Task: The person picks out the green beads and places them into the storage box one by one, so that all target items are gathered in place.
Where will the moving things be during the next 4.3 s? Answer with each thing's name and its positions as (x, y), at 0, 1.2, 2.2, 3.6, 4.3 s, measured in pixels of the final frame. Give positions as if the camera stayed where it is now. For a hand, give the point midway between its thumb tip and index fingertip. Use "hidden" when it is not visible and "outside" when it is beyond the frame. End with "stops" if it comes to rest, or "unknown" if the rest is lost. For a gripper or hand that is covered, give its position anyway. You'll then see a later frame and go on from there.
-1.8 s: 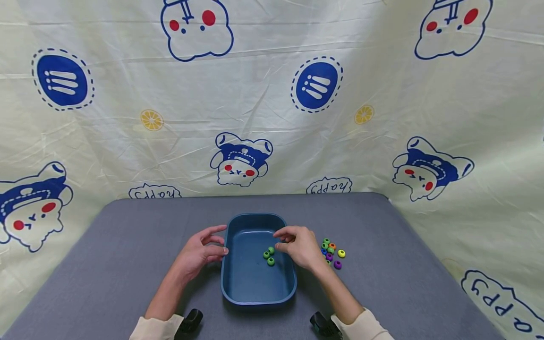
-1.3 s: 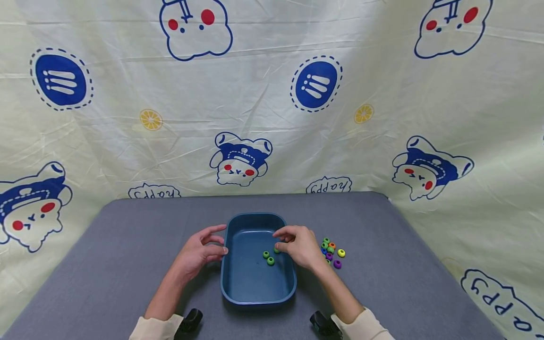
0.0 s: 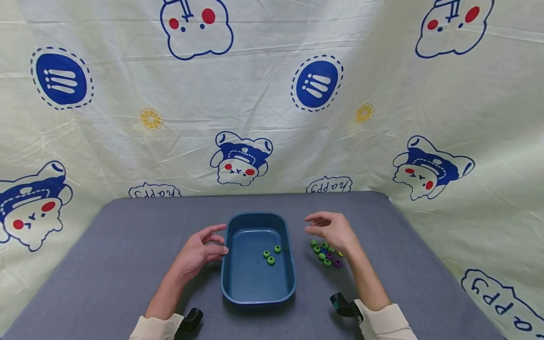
right hand: (314, 223) (336, 233) stops

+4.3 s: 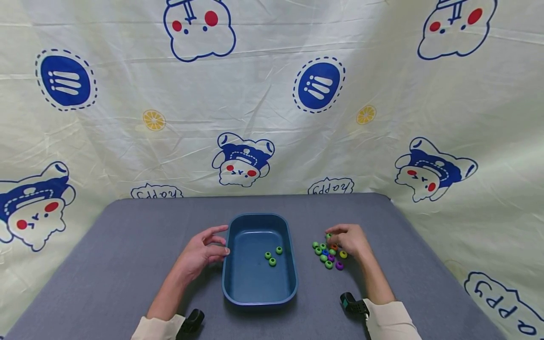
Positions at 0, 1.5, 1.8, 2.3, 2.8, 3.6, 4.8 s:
green bead: (328, 236) (299, 230) (290, 233) (278, 241) (278, 243) (278, 245) (275, 254)
right hand: (336, 236) (307, 229) (298, 232) (287, 240) stops

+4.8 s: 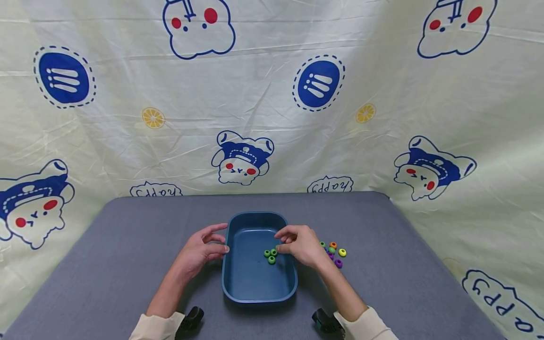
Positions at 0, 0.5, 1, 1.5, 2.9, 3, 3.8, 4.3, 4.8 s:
green bead: hidden hidden (315, 243) (315, 243) (313, 241) (313, 241) (309, 231) (301, 228) (287, 233)
right hand: (286, 241) (295, 231) (313, 223) (321, 228) (321, 241) (321, 242) (317, 230) (310, 227) (296, 232)

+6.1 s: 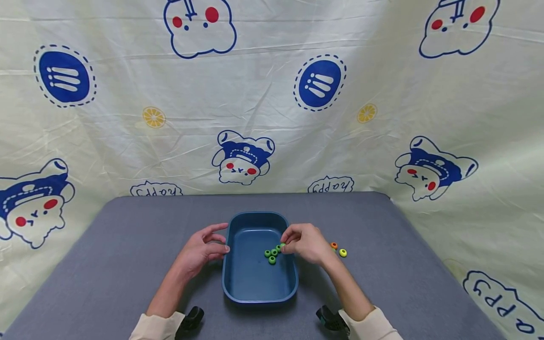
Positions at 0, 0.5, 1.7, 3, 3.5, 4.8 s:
right hand: (292, 244) (292, 244) (296, 239) (327, 239) stops

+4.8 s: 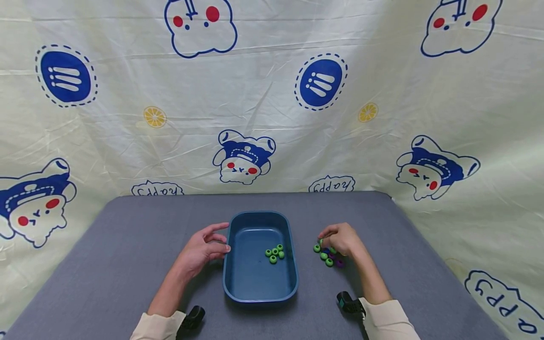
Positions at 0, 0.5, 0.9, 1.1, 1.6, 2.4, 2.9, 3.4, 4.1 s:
green bead: (321, 242) (315, 232) (307, 229) (303, 230) (293, 233) (280, 242) (280, 244) (280, 248) (279, 259)
right hand: (330, 241) (323, 232) (314, 229) (310, 230) (300, 231) (289, 240) (288, 244) (290, 247) (290, 248)

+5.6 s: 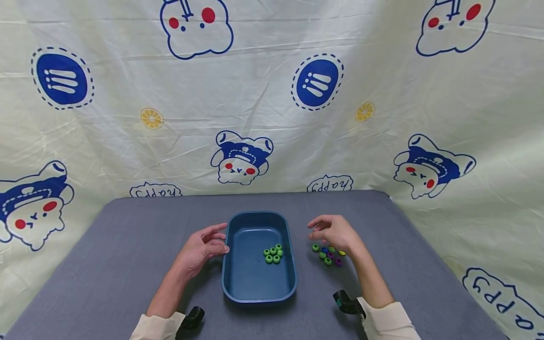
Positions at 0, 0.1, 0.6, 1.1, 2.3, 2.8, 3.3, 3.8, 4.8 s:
green bead: (315, 247) (315, 247) (315, 247) (314, 247) (307, 237) (297, 232) (285, 237) (276, 243) (273, 251)
right hand: (317, 231) (319, 232) (323, 241) (322, 247) (315, 237) (305, 232) (294, 236) (284, 242) (281, 252)

